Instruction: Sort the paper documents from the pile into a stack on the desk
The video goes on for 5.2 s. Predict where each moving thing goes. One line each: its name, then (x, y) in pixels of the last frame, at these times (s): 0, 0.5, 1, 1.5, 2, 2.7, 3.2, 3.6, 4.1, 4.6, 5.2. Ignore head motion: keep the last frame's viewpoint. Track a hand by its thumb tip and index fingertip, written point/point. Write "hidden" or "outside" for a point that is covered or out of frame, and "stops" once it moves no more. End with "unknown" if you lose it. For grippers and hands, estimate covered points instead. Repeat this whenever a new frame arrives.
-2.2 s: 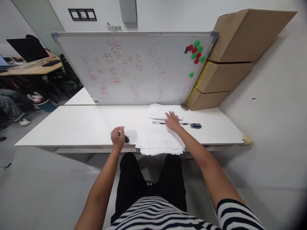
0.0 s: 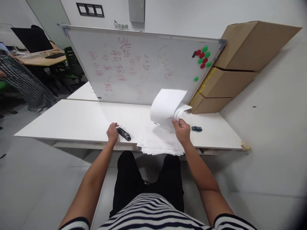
paper sheets with printed table: (168, 107) (155, 136) (156, 135) (156, 144) (158, 145) (223, 165) (185, 144) (168, 133) (164, 134) (163, 134) (162, 130)
left hand: (113, 124)/(117, 124) (146, 133)/(146, 129) (143, 132)/(141, 135) (143, 130)/(138, 130) (145, 130)/(144, 133) unknown
right hand: (174, 121)/(174, 127) (171, 143)/(166, 140) (173, 140)/(168, 132) (173, 143)/(166, 141) (174, 146)/(169, 145) (230, 182)/(224, 180) (199, 156)/(194, 153) (178, 129)/(174, 128) (173, 130)/(176, 120) (190, 138)/(186, 130) (175, 134)/(176, 129)

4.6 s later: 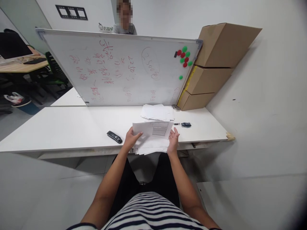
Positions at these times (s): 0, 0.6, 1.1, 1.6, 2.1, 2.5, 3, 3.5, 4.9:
paper sheets with printed table: (153, 133) (151, 129) (152, 134) (140, 152) (137, 149) (136, 152) (129, 156) (127, 153) (152, 137)
left hand: (142, 132)/(139, 126) (143, 133)/(141, 130) (144, 138)/(143, 136) (112, 131)/(116, 134) (106, 129)/(114, 136) (106, 129)/(114, 136) (115, 131)/(114, 137) (114, 132)/(115, 133) (110, 129)/(115, 131)
right hand: (178, 134)/(174, 127) (163, 131)/(165, 127) (165, 137)/(164, 136) (150, 158)/(148, 155) (141, 158)/(142, 153) (138, 162)/(141, 155) (129, 166)/(130, 162) (125, 170)/(124, 177) (162, 143)/(161, 145)

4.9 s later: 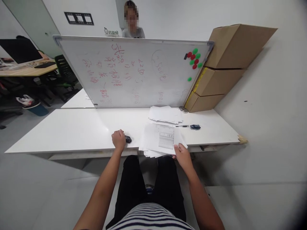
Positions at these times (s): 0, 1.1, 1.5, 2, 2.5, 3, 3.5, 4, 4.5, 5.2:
paper sheets with printed table: (162, 139) (159, 147) stops
paper sheets with faint line drawing: hidden (165, 114) (165, 114) (164, 109) (164, 103) (165, 129) (158, 131) (154, 139) (154, 137) (154, 140)
left hand: (120, 131)/(124, 133) (121, 131)/(125, 133) (121, 131)/(125, 133) (120, 131)/(124, 133) (120, 131)/(124, 133) (151, 137)/(149, 131) (143, 135)/(143, 134) (142, 138)/(138, 130) (145, 138)/(143, 134) (146, 141)/(145, 138)
right hand: (174, 145)/(173, 148) (159, 118)/(159, 119) (158, 119)/(160, 119) unknown

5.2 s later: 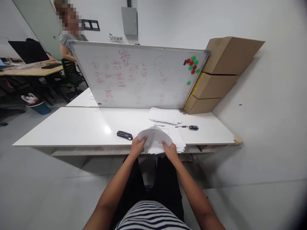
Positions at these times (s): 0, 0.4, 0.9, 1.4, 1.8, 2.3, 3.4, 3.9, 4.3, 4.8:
paper sheets with faint line drawing: (154, 136) (156, 136) (149, 144) (145, 144) (145, 147) (138, 150) (163, 142) (164, 139) (163, 137) (161, 135)
left hand: (147, 136)/(146, 135) (142, 135)/(142, 130) (128, 131)/(127, 134) (128, 130)/(128, 135) (128, 130)/(127, 135) (129, 132)/(128, 136) (127, 131)/(127, 133) stops
right hand: (164, 140)/(163, 138) (166, 142)/(165, 141) (156, 151)/(156, 151) (151, 150)/(151, 149) (153, 151)/(153, 152) (145, 153)/(145, 154) (175, 147)/(174, 143) (176, 144)/(175, 140) (171, 134)/(178, 126) (165, 123)/(163, 121)

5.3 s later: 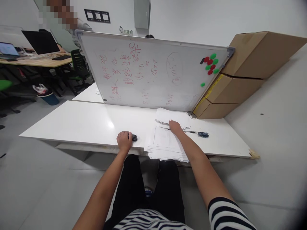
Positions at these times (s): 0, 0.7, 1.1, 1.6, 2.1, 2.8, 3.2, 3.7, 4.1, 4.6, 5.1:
right hand: (170, 127)/(170, 123) (170, 125)/(171, 125) (171, 124)/(170, 125) (173, 122)/(172, 124) (169, 123)/(169, 122) (167, 122)/(168, 122) (167, 121)/(169, 122) (166, 121)/(169, 117) (164, 119)/(169, 116) (166, 118)/(168, 116) (167, 121)/(170, 114)

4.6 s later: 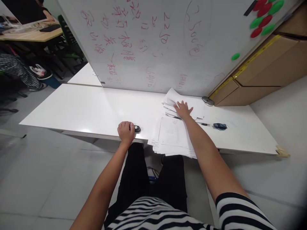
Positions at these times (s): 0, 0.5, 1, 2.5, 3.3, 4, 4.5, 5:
black stapler: (135, 128) (133, 130) (128, 133) (128, 133) (128, 130) (128, 131) (129, 132) (131, 132)
blank white paper sheets: (176, 100) (178, 98) (161, 147) (174, 141) (151, 148) (148, 151) (148, 154) (144, 153)
left hand: (132, 124)/(132, 125) (131, 125)/(131, 123) (152, 155)/(151, 142) (162, 139)/(162, 133) (121, 119)/(127, 128) (124, 121)/(128, 129) (125, 122)/(129, 130) (132, 126)/(132, 126)
right hand: (175, 105)/(177, 102) (176, 111)/(181, 101) (162, 159)/(160, 146) (191, 152)/(188, 143) (163, 160)/(161, 155) (159, 161)/(157, 155) (158, 166)/(157, 158) (153, 163)/(152, 156)

